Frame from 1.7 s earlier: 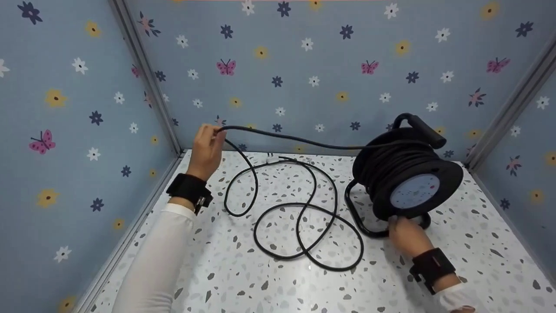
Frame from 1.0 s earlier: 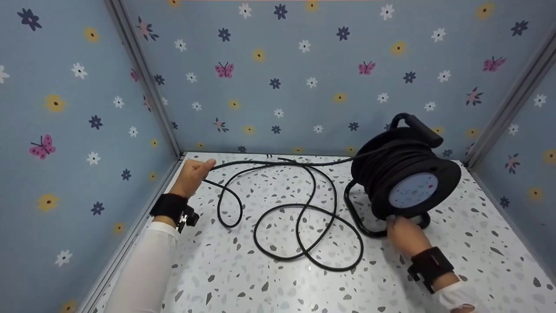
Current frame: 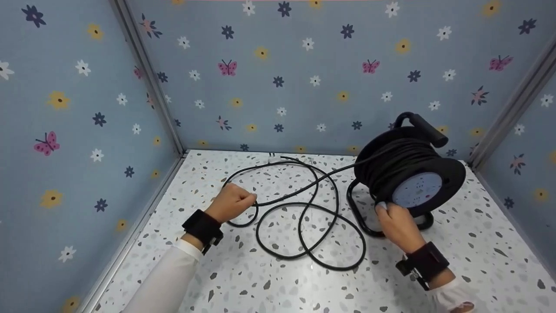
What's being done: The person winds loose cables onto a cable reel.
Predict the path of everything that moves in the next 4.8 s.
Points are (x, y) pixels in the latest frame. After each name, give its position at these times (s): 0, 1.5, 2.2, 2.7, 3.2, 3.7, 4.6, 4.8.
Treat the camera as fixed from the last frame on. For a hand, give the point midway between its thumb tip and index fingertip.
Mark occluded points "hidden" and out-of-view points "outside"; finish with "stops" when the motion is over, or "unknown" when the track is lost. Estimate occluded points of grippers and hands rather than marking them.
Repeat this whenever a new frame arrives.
black power cable with plug: (309, 203) (310, 204) (332, 221) (313, 198) (315, 193) (322, 209) (309, 204) (309, 204)
left hand: (240, 198) (298, 191) (335, 190) (361, 185) (357, 179) (315, 224) (237, 172) (223, 157)
right hand: (376, 206) (421, 167) (449, 171) (452, 184) (451, 186) (451, 185) (448, 191) (448, 191)

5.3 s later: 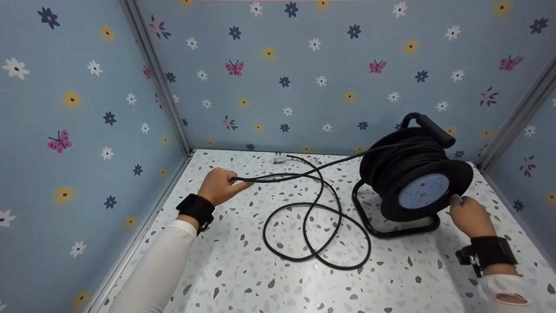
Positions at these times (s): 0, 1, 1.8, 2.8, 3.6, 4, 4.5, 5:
black power cable with plug: (314, 203) (315, 203) (314, 204) (337, 208) (333, 231) (335, 210) (315, 204) (315, 203)
left hand: (234, 182) (266, 206) (291, 209) (321, 207) (344, 200) (314, 209) (271, 187) (235, 153)
right hand: (449, 199) (419, 217) (401, 220) (382, 212) (381, 200) stops

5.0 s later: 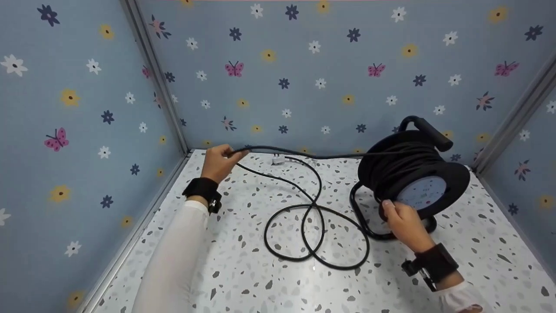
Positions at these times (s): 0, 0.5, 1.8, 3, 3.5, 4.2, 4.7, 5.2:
black power cable with plug: (314, 204) (313, 205) (285, 206) (287, 207) (288, 207) (296, 205) (300, 205) (305, 204)
left hand: (234, 154) (223, 176) (165, 123) (192, 199) (204, 200) (225, 208) (239, 212) (259, 212)
right hand: (380, 205) (380, 206) (381, 207) (390, 190) (408, 180) (435, 171) (448, 173) (459, 182)

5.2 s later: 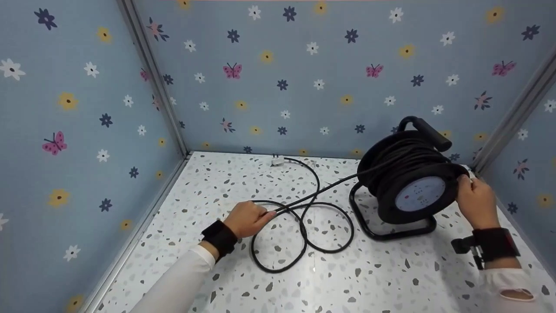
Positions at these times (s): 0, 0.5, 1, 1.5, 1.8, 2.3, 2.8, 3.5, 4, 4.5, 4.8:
black power cable with plug: (304, 205) (308, 205) (314, 207) (326, 218) (331, 225) (332, 228) (333, 228) (321, 209) (309, 205) (306, 199) (306, 199)
left hand: (259, 214) (275, 213) (290, 216) (309, 208) (321, 206) (337, 203) (343, 197) (310, 191) (282, 168) (263, 156) (275, 173)
right hand: (458, 181) (458, 188) (452, 197) (435, 210) (426, 215) (408, 216) (401, 218) (398, 217) stops

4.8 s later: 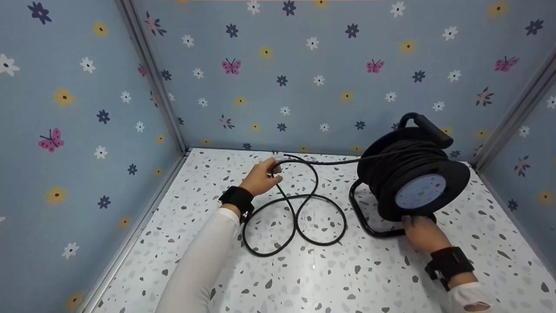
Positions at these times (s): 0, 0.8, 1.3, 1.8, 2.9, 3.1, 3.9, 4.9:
black power cable with plug: (306, 196) (304, 201) (306, 196) (294, 192) (303, 196) (305, 197) (310, 194) (317, 208)
left hand: (275, 170) (288, 208) (278, 192) (223, 151) (229, 211) (233, 214) (260, 212) (295, 206)
right hand: (399, 211) (397, 210) (396, 213) (396, 213) (392, 214) (390, 219) (378, 211) (396, 182)

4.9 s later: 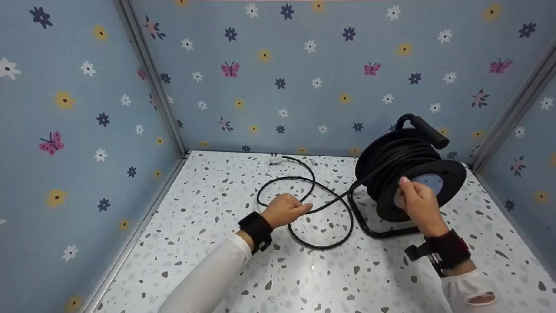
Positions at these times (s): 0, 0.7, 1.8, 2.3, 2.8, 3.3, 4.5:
black power cable with plug: (316, 209) (324, 200) (313, 183) (325, 214) (311, 189) (296, 180) (286, 184)
left hand: (294, 207) (307, 199) (337, 196) (304, 219) (267, 198) (249, 171) (237, 194)
right hand: (394, 183) (415, 170) (442, 169) (442, 168) (443, 169) (441, 169) (450, 183)

